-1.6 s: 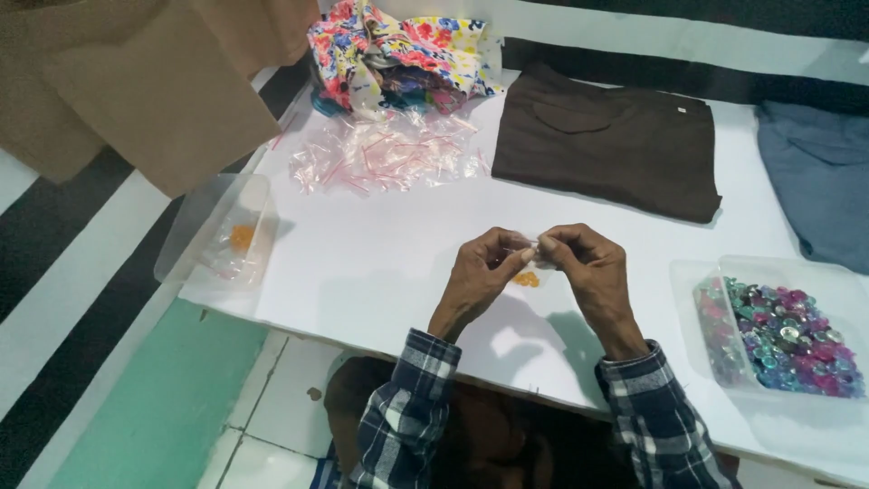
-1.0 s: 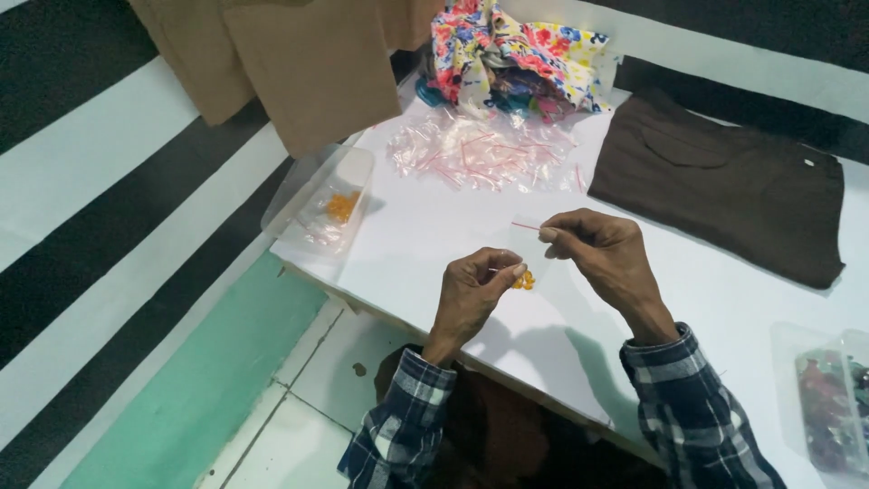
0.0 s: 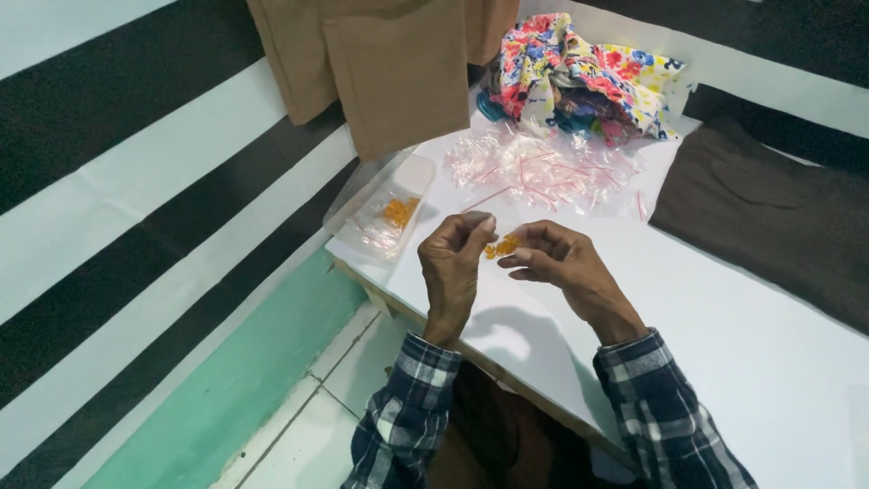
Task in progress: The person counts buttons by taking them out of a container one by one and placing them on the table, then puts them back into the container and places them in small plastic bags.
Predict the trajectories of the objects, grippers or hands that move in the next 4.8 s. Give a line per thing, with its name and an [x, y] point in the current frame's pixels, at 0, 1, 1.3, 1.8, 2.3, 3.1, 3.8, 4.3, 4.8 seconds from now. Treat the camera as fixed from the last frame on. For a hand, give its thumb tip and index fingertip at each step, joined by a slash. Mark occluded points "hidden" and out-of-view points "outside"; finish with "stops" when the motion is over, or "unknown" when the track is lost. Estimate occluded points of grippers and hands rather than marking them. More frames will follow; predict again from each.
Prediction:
small zip bag of orange buttons: [494, 228] [374, 203] [359, 198] [365, 194] [410, 198] hidden hidden hidden hidden
left hand: [493, 220]/[493, 217] [400, 219]/[378, 226] [397, 244]/[375, 224] [402, 252]/[380, 209] [546, 269]/[536, 213] outside outside outside outside
right hand: [514, 250]/[510, 231] [384, 191]/[380, 191] [377, 203]/[378, 208] [374, 197]/[375, 184] [540, 194]/[555, 172] outside outside outside outside

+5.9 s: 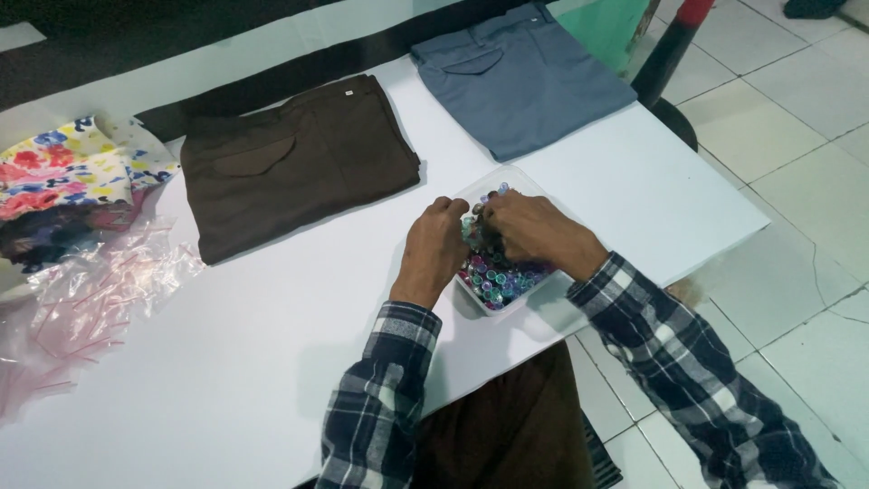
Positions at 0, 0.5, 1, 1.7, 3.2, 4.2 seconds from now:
left hand: [452, 228]/[467, 210] [454, 206]/[463, 196] [455, 210]/[463, 201] [473, 229]/[476, 210] [429, 234]/[446, 219] [453, 233]/[463, 216]
right hand: [500, 240]/[497, 228] [482, 231]/[483, 223] [491, 235]/[492, 233] [480, 210]/[473, 214] [471, 225]/[476, 228] [468, 227]/[448, 226]

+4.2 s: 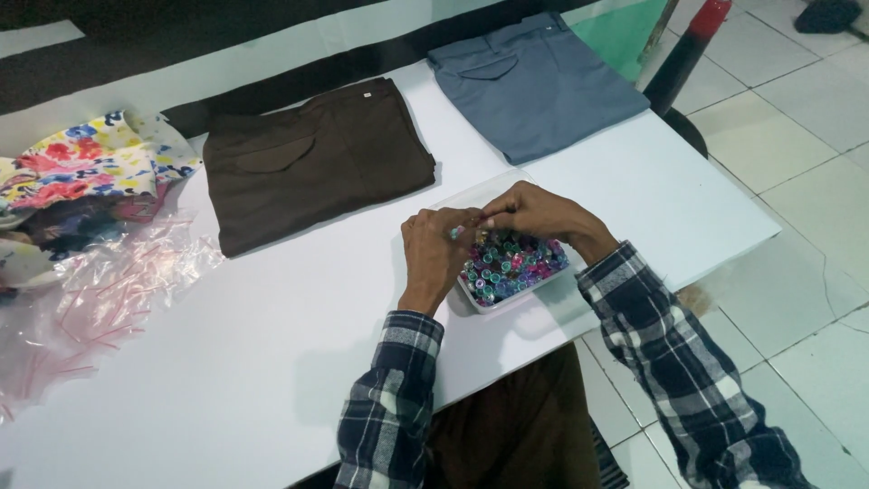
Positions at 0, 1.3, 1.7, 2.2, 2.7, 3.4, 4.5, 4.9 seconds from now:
orange button: hidden hidden hidden hidden hidden hidden [372, 261] [320, 298]
orange button: hidden hidden hidden hidden hidden hidden [396, 255] [364, 275]
left hand: [469, 232]/[479, 215] [465, 229]/[470, 216] [464, 225]/[469, 212] [474, 228]/[468, 212] [467, 236]/[480, 219] [489, 226]/[494, 211] [376, 265]/[370, 253] [319, 298]/[315, 293]
right hand: [484, 226]/[464, 224] [490, 227]/[490, 228] [488, 219]/[474, 220] [485, 207]/[475, 200] [511, 215]/[494, 211] [496, 221]/[487, 218] [396, 260]/[386, 248] [337, 296]/[329, 286]

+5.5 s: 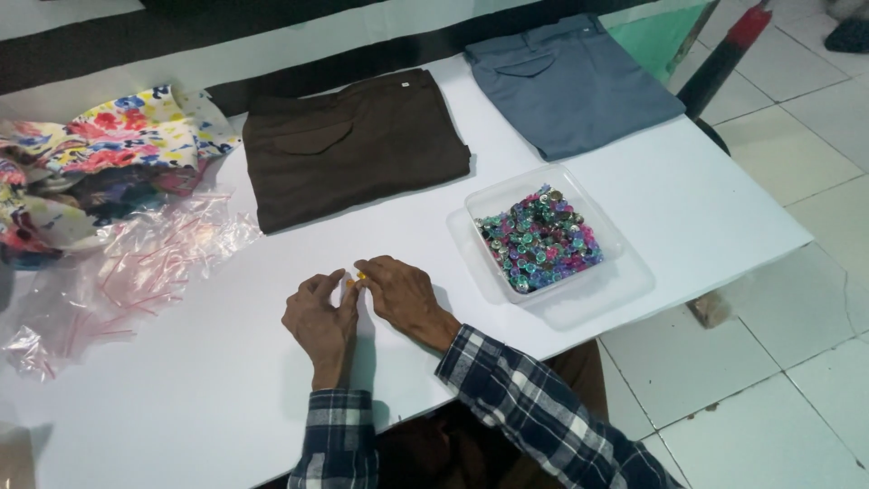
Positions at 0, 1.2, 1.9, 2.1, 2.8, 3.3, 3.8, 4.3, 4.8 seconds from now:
orange button: hidden hidden hidden hidden hidden hidden hidden [501, 209] [444, 257]
left hand: [354, 283]/[341, 273] [494, 239]/[506, 225] [494, 229]/[508, 215] [485, 235]/[505, 219] [481, 232]/[483, 221] [499, 218]/[505, 206] [506, 208]/[508, 203] [499, 216]/[498, 208] [421, 279]/[410, 272]
right hand: [364, 278]/[357, 269] [522, 236]/[516, 224] [502, 231]/[497, 229] [521, 216]/[512, 211] [497, 235]/[491, 219] [513, 211]/[496, 210] [520, 195]/[507, 189] [508, 209]/[501, 199] [442, 273]/[438, 242]

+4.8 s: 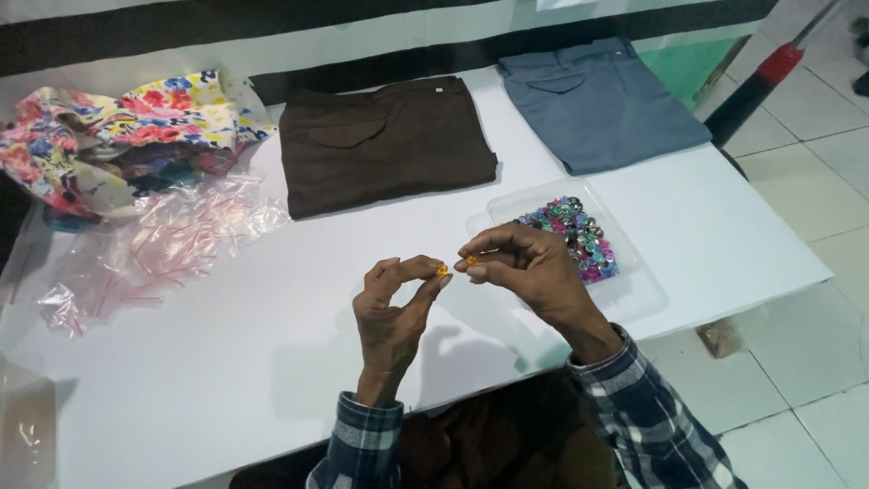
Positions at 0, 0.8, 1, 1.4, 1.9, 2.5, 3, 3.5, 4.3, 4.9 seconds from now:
orange button: [443, 270] [365, 293] [371, 279] [371, 272] stops
orange button: [471, 259] [395, 282] [385, 275] stops
left hand: [447, 279]/[438, 271] [364, 299]/[359, 292] [374, 283]/[366, 278] [383, 274]/[368, 267] [389, 268]/[372, 255] [505, 240]/[514, 233] [506, 232]/[505, 224] [499, 234]/[507, 217] [503, 232]/[509, 212] [526, 218]/[530, 207]
right hand: [469, 274]/[468, 245] [394, 288]/[388, 273] [383, 282]/[381, 264] [382, 275]/[381, 254] [492, 245]/[484, 237] [533, 236]/[526, 233] [532, 228]/[531, 231] [540, 226]/[537, 228] [529, 220]/[529, 217] [531, 215]/[525, 210]

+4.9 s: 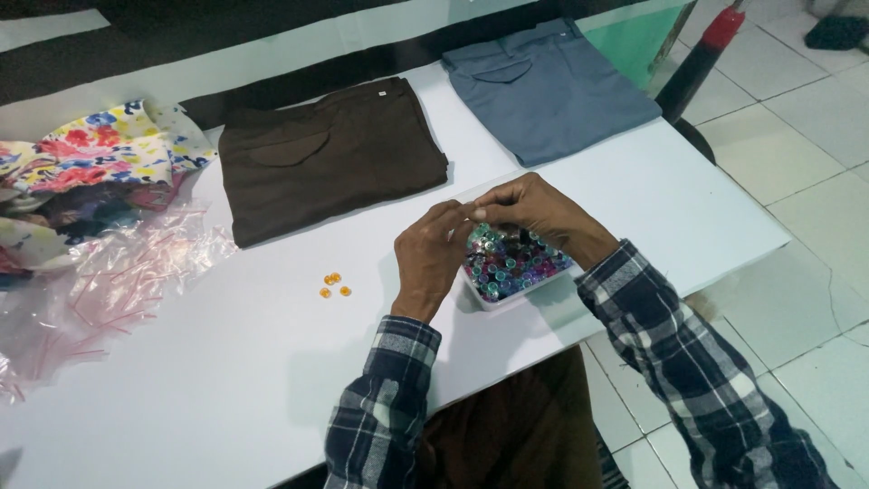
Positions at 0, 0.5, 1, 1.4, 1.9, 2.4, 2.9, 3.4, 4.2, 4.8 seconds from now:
orange button: hidden [393, 232] [334, 317] [333, 295] stops
teal button: hidden [440, 214] [360, 304] [347, 288] [350, 294] [349, 291] [363, 276] [424, 249] [513, 209] [528, 208]
left hand: [470, 220]/[473, 208] [401, 236]/[396, 223] [330, 318]/[323, 314] [335, 298]/[327, 291] [330, 305]/[323, 296] [329, 304]/[326, 297] [348, 282]/[343, 276] [457, 240]/[468, 233] [467, 229]/[470, 232] [468, 222]/[467, 220]
right hand: [473, 217]/[468, 211] [450, 218]/[440, 204] [359, 305]/[355, 292] [349, 291]/[343, 278] [352, 300]/[349, 283] [349, 295]/[347, 285] [363, 279]/[357, 270] [478, 233]/[469, 230] [506, 222]/[495, 213] [525, 222]/[511, 217]

